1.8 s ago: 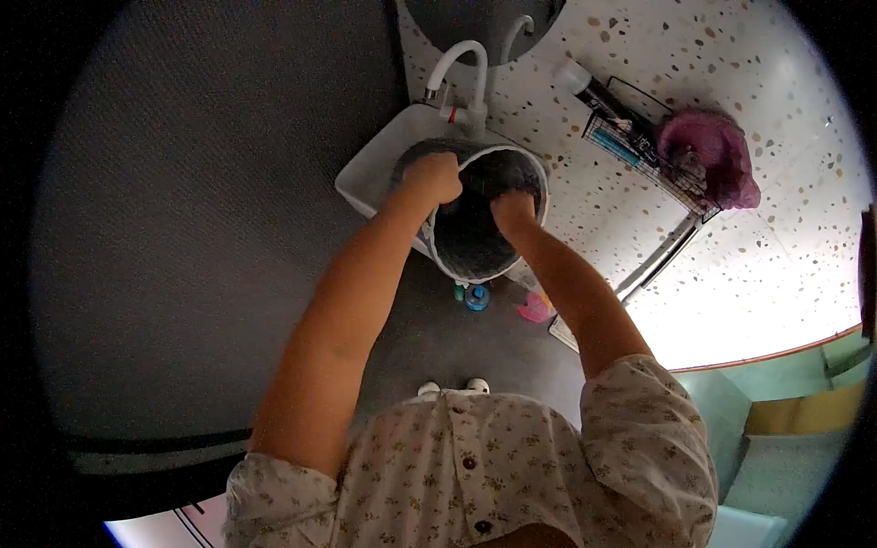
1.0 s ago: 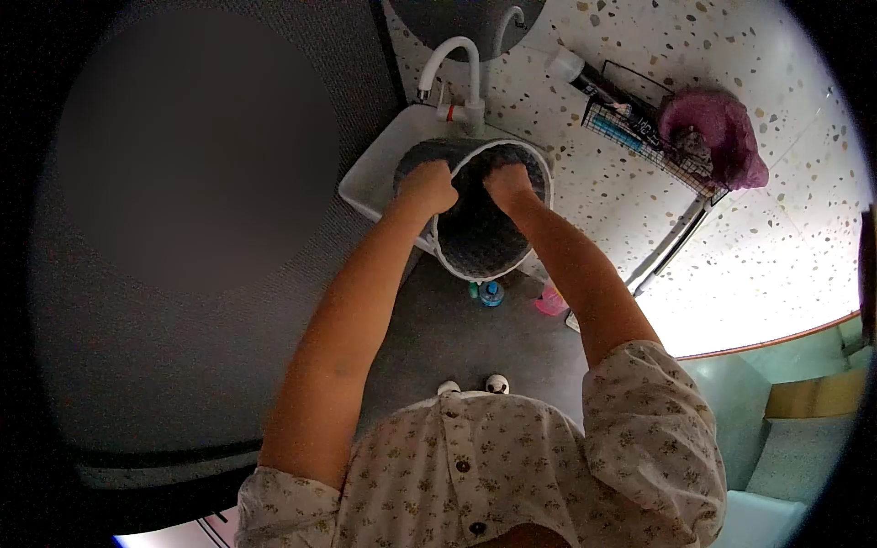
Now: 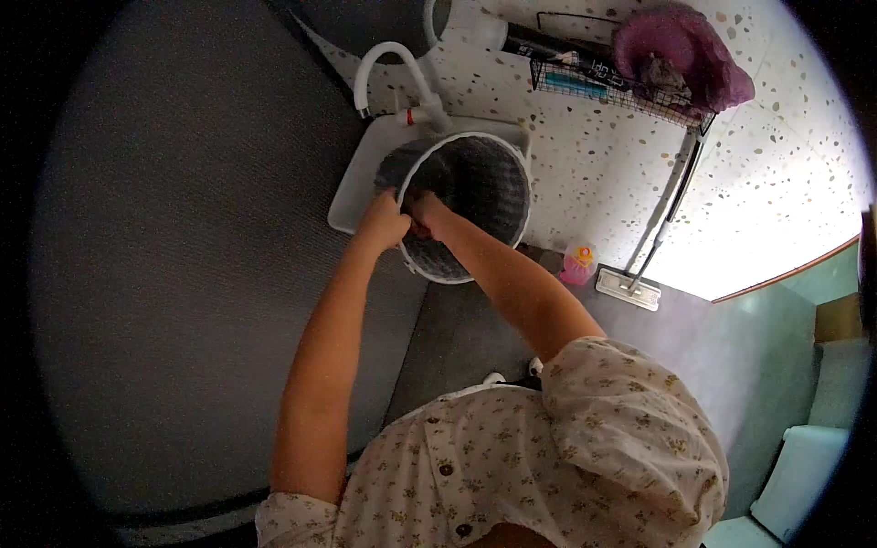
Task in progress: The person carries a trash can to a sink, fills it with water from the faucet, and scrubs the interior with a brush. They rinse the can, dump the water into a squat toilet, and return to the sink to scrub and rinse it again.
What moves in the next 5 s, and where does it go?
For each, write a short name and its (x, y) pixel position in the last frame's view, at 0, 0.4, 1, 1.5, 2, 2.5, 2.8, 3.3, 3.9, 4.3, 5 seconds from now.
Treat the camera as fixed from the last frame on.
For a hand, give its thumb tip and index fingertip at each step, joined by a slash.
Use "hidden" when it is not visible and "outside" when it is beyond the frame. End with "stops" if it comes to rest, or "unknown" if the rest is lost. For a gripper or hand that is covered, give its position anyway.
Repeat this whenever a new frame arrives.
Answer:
gray plastic trash can: (456, 201) (457, 203) (456, 202) (455, 203) (452, 201) (450, 201) (451, 199) (448, 202) (450, 200) (404, 183) (334, 219)
long-handled scrub brush: hidden (443, 214) (420, 199) (428, 206) (448, 209) (442, 196) (449, 202) (445, 203) (439, 206) (434, 208) (482, 195)
left hand: (401, 217)/(397, 199) (402, 219)/(401, 198) (400, 222)/(394, 206) (398, 223)/(393, 205) (401, 229)/(390, 208) (401, 230)/(391, 213) (401, 225)/(394, 213) (402, 232)/(390, 216) (406, 233)/(397, 217) (359, 191)/(343, 172) (289, 172)/(284, 174)
right hand: (412, 191)/(405, 200) (468, 244)/(466, 240) (437, 226)/(432, 213) (453, 243)/(446, 233) (472, 235)/(469, 230) (462, 226)/(454, 213) (465, 229)/(462, 218) (408, 187)/(408, 192) (414, 237)/(408, 239) (462, 232)/(458, 221) (504, 208)/(500, 189)

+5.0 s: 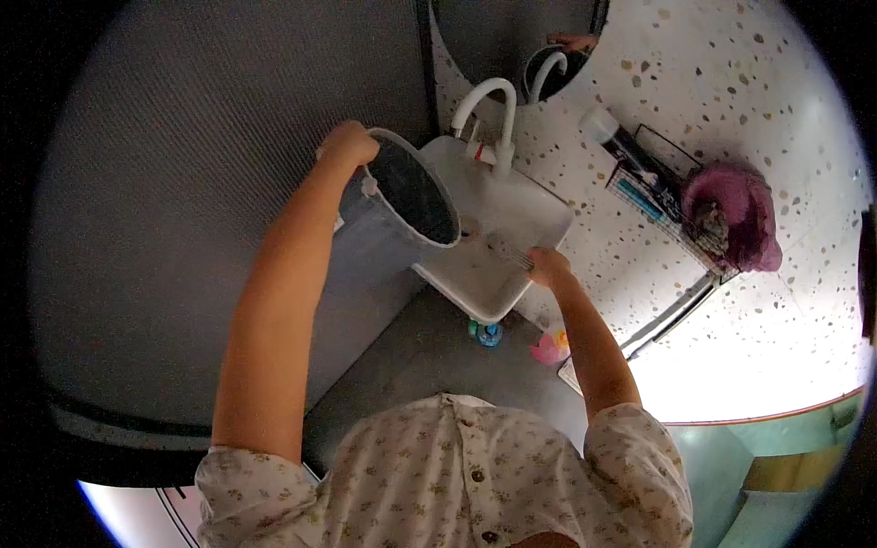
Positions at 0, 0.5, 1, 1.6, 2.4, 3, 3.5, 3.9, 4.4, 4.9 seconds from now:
gray plastic trash can: (382, 212) (380, 206) (387, 196) (393, 202) (393, 224) (393, 217) (391, 213) (400, 206) (402, 213) (406, 221)
left hand: (364, 147)/(356, 145) (372, 133)/(368, 134) (376, 131)/(370, 132) (380, 130)/(376, 137) (404, 138)/(384, 124) (409, 125)/(398, 114) (412, 137)/(402, 130) (415, 123)/(404, 112) (394, 133)/(389, 129) (427, 124)/(402, 116)
right hand: (528, 274)/(531, 255) (470, 154)/(471, 142) (455, 148)/(459, 135) (454, 182)/(451, 183) (460, 225)/(457, 224) (459, 225)/(453, 221) (466, 230)/(457, 233) (465, 214)/(457, 210) (482, 229)/(474, 233) (479, 227)/(473, 230)

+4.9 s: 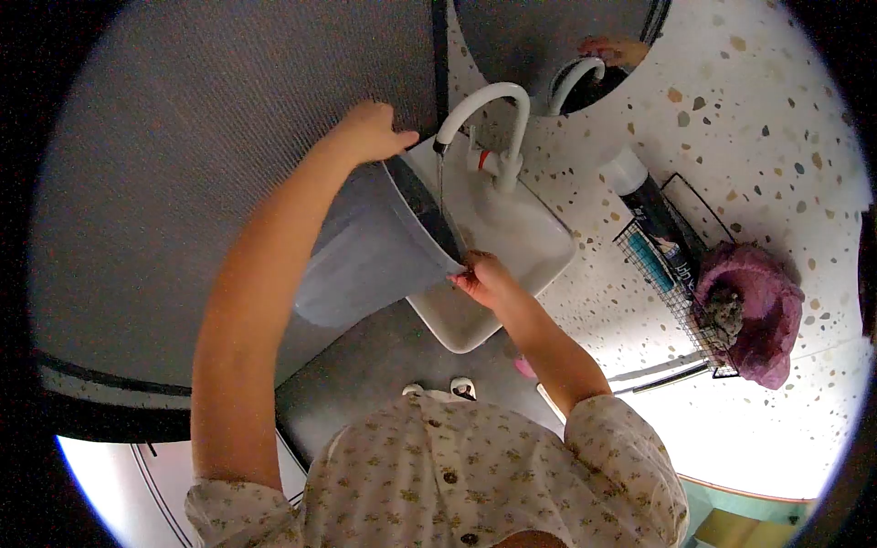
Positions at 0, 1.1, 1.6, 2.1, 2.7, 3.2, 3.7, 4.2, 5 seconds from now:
white faucet lever: (473, 144) (473, 144) (473, 144) (473, 144) (473, 144) (473, 144) (472, 137) (468, 132) (461, 127)
left hand: (409, 135)/(385, 119) (393, 152)/(366, 158) (357, 144)/(349, 151) (363, 149)/(354, 158) (364, 153)/(359, 157) (371, 149)/(364, 153) (367, 145)/(360, 152) (363, 144)/(355, 151) (362, 140)/(353, 141)
right hand: (461, 255)/(454, 256) (469, 256)/(460, 254) (491, 238)/(484, 241) (497, 198)/(485, 197) (411, 155)/(423, 175) (427, 172)/(434, 186) (473, 165)/(477, 154) (472, 158)/(469, 143) (465, 144)/(464, 134)

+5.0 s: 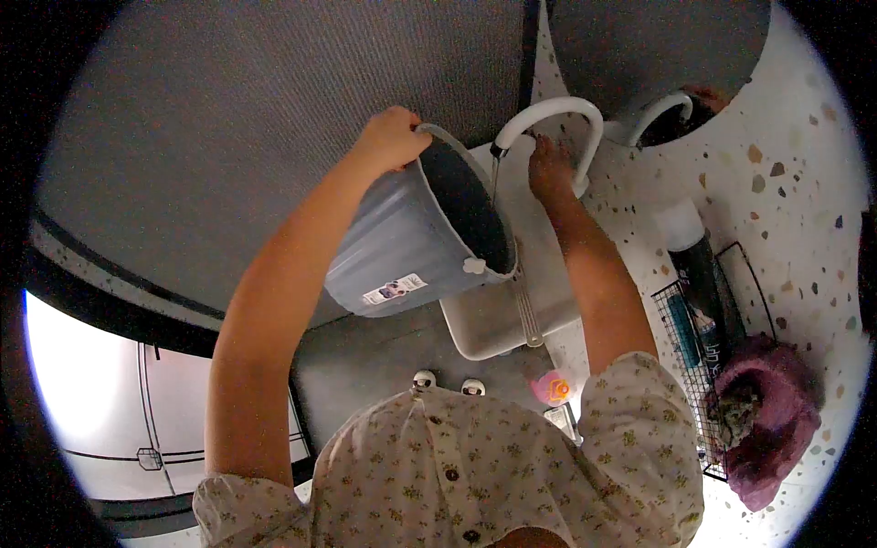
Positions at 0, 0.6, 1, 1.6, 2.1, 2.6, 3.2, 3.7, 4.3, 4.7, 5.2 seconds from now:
gray plastic trash can: (418, 226) (418, 226) (410, 227) (294, 291) (209, 337) (212, 349) (208, 361) (186, 381) (157, 383) (150, 401) (153, 425)
white faucet lever: (539, 141) (546, 139) (558, 157) (586, 167) (586, 167) hidden hidden hidden hidden hidden hidden
black-framed frosted glass door: (143, 403) (143, 403) (143, 403) (143, 403) (143, 403) (113, 379) (111, 378) (128, 433) (171, 488) (190, 494) (206, 477)
left hand: (424, 137)/(417, 135) (421, 142)/(415, 141) (386, 161)/(389, 151) (256, 319)/(252, 301) (206, 360)/(202, 356) (182, 328)/(175, 327) (171, 328)/(163, 330) (154, 373)/(149, 382) (151, 427)/(150, 434) (152, 442)/(149, 447) (143, 436)/(140, 441)
right hand: (537, 159)/(539, 149) (539, 160)/(542, 147) (542, 172)/(549, 156) (322, 312)/(323, 297) (226, 359)/(222, 348) (220, 354)/(220, 346) (219, 368)/(216, 361) (192, 381)/(188, 376) (156, 385)/(153, 379) (147, 404)/(145, 399) (146, 426)/(146, 419)

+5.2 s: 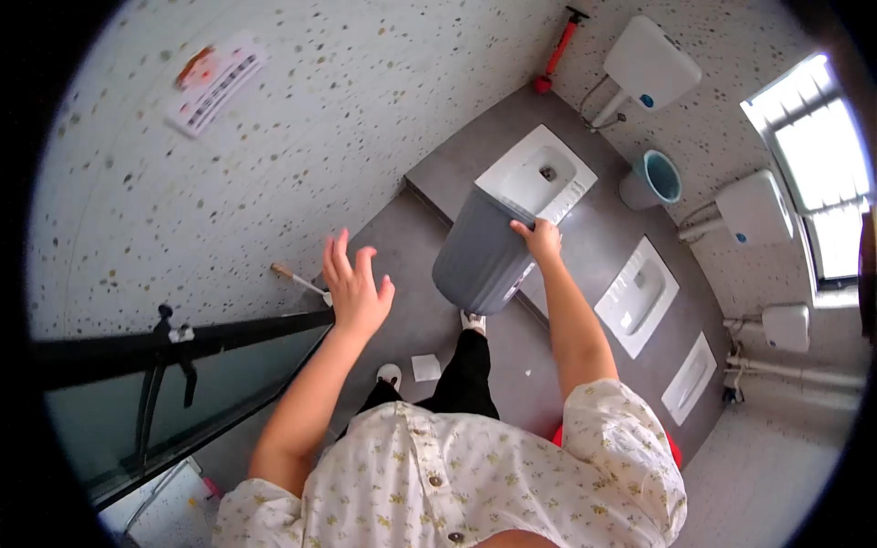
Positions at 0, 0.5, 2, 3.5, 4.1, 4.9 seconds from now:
gray plastic trash can: (489, 249) (521, 201) (447, 293) (247, 477) (249, 502) outside
black-framed frosted glass door: (171, 397) (171, 397) (171, 397) (135, 408) (140, 425) (155, 512)
left hand: (383, 277)/(373, 254) (480, 215)/(476, 194) (385, 352)/(374, 341) (224, 475)/(220, 467) (226, 492)/(223, 485) (224, 540)/(221, 534)
right hand: (511, 223)/(534, 233) (551, 176)/(559, 186) (458, 318)/(458, 309) (192, 437)/(193, 433) (209, 472)/(210, 469) outside

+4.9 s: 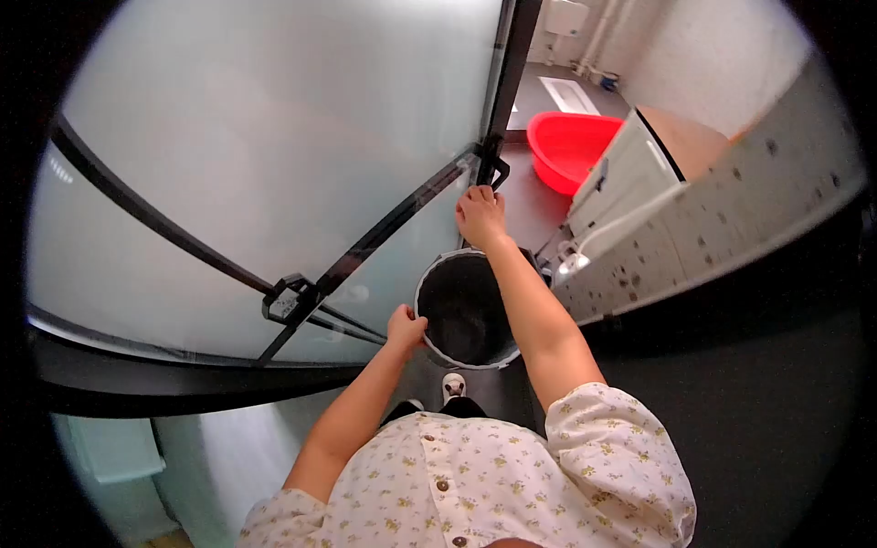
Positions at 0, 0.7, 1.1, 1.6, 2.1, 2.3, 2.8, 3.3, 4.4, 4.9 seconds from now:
gray plastic trash can: (466, 310) (481, 365) (480, 346) (569, 400) (660, 513) (692, 532) (731, 527) (727, 547) (708, 547) outside
white faucet lever: hidden hidden outside outside outside outside outside hidden hidden (733, 541)
black-framed frosted glass door: (302, 205) (340, 198) (336, 199) (385, 246) stops
left hand: (424, 322)/(416, 319) (435, 360)/(425, 354) (442, 346)/(433, 341) (534, 378)/(528, 373) (698, 481)/(699, 466) (736, 507)/(744, 495) (771, 509)/(777, 506) (764, 525)/(769, 526) (742, 519)/(750, 520) (741, 524)/(750, 526)
right hand: (460, 212)/(462, 208) (514, 271)/(521, 258) (498, 264)/(494, 246) (580, 371)/(601, 359) outside outside outside outside outside (733, 539)/(733, 536)

